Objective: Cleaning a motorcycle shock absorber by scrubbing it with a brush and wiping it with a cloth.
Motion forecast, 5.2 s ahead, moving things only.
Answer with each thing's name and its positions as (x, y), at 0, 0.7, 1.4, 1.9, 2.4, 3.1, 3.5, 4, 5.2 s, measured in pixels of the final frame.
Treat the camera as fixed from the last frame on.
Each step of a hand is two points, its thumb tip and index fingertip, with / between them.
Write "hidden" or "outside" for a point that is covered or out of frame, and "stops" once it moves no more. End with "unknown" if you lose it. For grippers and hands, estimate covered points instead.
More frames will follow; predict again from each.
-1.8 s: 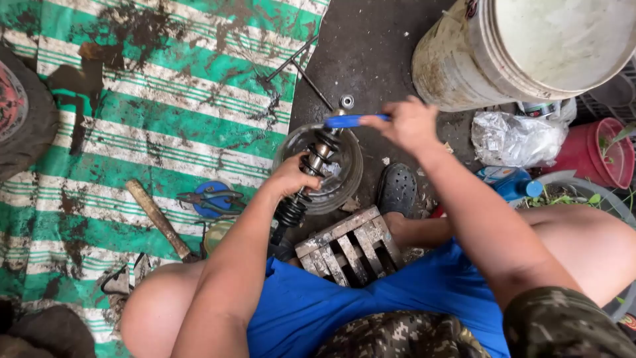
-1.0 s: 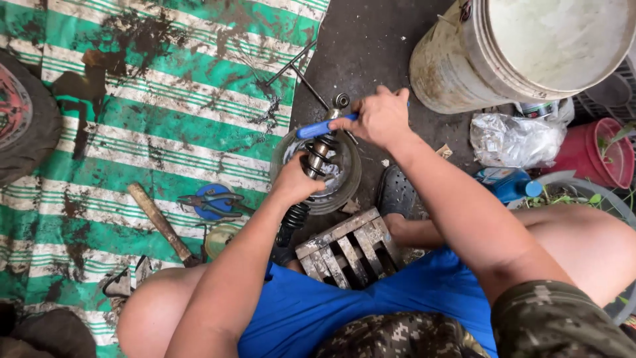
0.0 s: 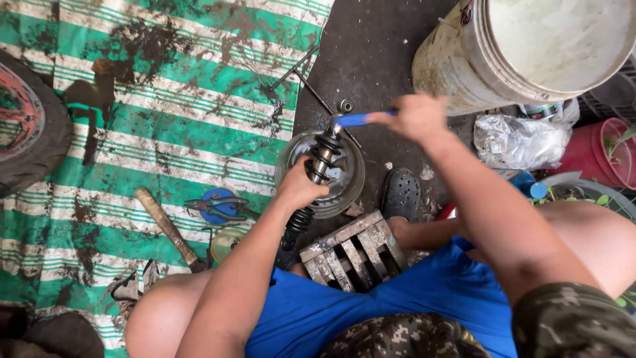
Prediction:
blue-handled scrub brush: (367, 118) (361, 129) (414, 117) (389, 124) (432, 116) (357, 125) (396, 119) (360, 128) (419, 114)
right hand: (367, 117)/(394, 118) (360, 129)/(383, 131) (416, 117)/(439, 124) (390, 126)/(416, 131) (433, 116)/(456, 125) (355, 127)/(384, 129) (396, 120)/(422, 125) (360, 130)/(384, 127) (418, 114)/(444, 122)

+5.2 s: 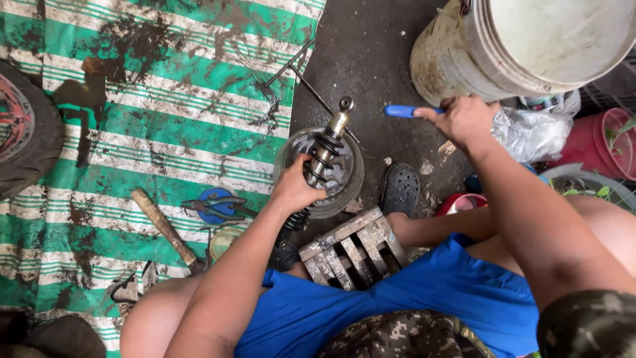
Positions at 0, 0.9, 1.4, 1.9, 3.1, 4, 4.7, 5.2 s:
blue-handled scrub brush: (416, 112) (426, 119) (418, 118) (393, 122) (397, 119) (406, 118) (331, 139) (353, 134)
right hand: (416, 112)/(441, 120) (427, 119)/(452, 122) (419, 119)/(444, 124) (391, 123)/(418, 129) (397, 121)/(421, 121) (406, 118)/(428, 123) (330, 140)/(354, 131) (351, 136)/(376, 135)

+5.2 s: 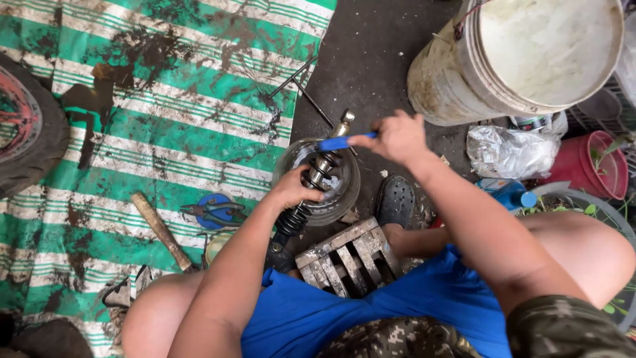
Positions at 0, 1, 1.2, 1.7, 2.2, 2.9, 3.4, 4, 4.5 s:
motorcycle shock absorber with black coil spring: (313, 180) (296, 165) (296, 168) (317, 174) (316, 173) (317, 175) (316, 177) (317, 180) (318, 182)
blue-handled scrub brush: (351, 141) (323, 153) (321, 169) (413, 134) (402, 127) (342, 138) (345, 137) (414, 128) (402, 127)
left hand: (322, 200)/(312, 173) (297, 187)/(301, 163) (296, 185)/(303, 164) (331, 192)/(317, 174) (329, 190)/(315, 175) (328, 192)/(318, 176) (324, 192)/(317, 180) (316, 189)/(310, 177) (317, 190)/(313, 179)
right hand: (350, 143)/(373, 142) (328, 167)/(334, 167) (327, 172)/(331, 179) (420, 133)/(432, 137) (405, 125)/(425, 129) (342, 139)/(364, 137) (346, 139)/(370, 135) (411, 128)/(433, 135) (402, 125)/(421, 132)

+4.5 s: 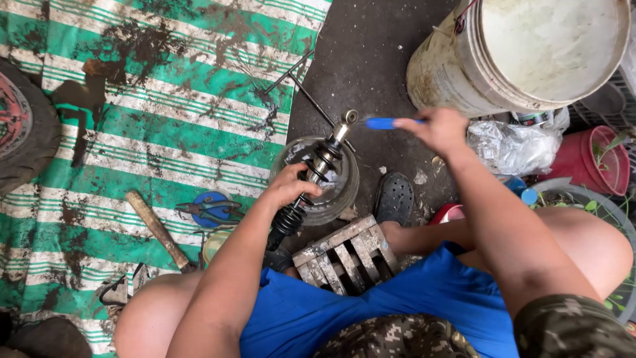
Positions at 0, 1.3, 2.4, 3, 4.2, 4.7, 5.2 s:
blue-handled scrub brush: (396, 123) (392, 127) (374, 130) (388, 128) (397, 126) (392, 127) (396, 122)
left hand: (310, 188)/(306, 176) (328, 193)/(306, 172) (312, 193)/(305, 179) (314, 194)/(308, 181) unknown
right hand: (396, 122)/(415, 128) (390, 128)/(410, 133) (372, 131)/(396, 135) (378, 126)/(404, 135) (427, 137)/(440, 134) (428, 139)/(435, 135) (422, 134)/(424, 123)

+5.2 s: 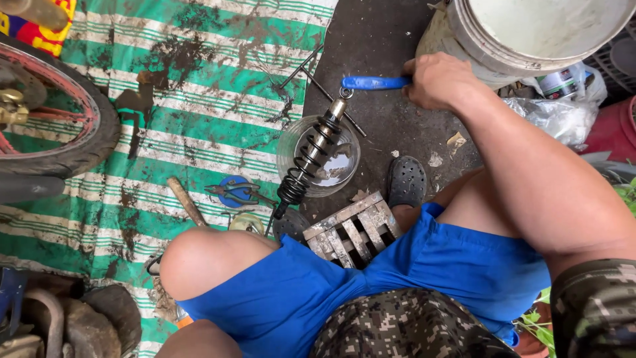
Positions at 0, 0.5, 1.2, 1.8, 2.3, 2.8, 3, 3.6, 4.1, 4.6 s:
motorcycle shock absorber with black coil spring: (312, 155) (312, 147) (318, 155) (318, 156) (318, 155) (320, 158) (319, 155) (290, 121) (315, 135) (325, 150)
blue-handled scrub brush: (379, 83) (391, 92) (420, 84) (339, 118) (347, 114) (369, 107) (429, 93) (333, 135) (353, 133) (428, 93)
right hand: (404, 91)/(408, 82) (412, 93)/(409, 91) (408, 85)/(434, 94) (346, 112)/(372, 109) (350, 114)/(375, 114) (369, 105)/(396, 105) (430, 93)/(457, 99) (338, 153)/(342, 149) (373, 134)/(374, 140) (422, 88)/(439, 101)

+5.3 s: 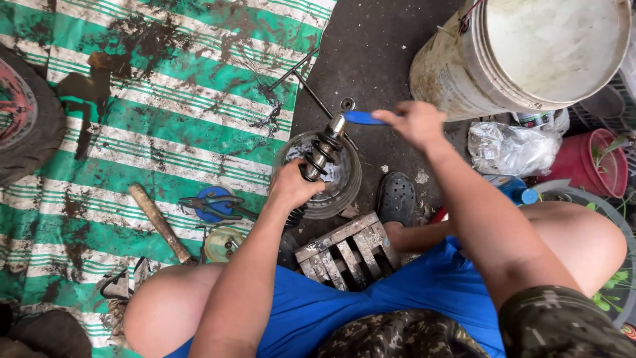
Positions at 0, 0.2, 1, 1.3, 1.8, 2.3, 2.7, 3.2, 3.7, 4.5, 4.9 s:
blue-handled scrub brush: (376, 118) (392, 119) (413, 118) (354, 126) (368, 125) (403, 129) (376, 127) (394, 128) (394, 122) (355, 122) (350, 131)
right hand: (373, 113)/(392, 123) (388, 117)/(407, 128) (402, 117)/(424, 124) (357, 123)/(382, 121) (366, 123)/(391, 125) (395, 124)/(419, 128) (374, 126)/(397, 126) (388, 126)/(411, 128) (385, 121)/(408, 126) (357, 121)/(380, 118) (351, 126)/(377, 124)

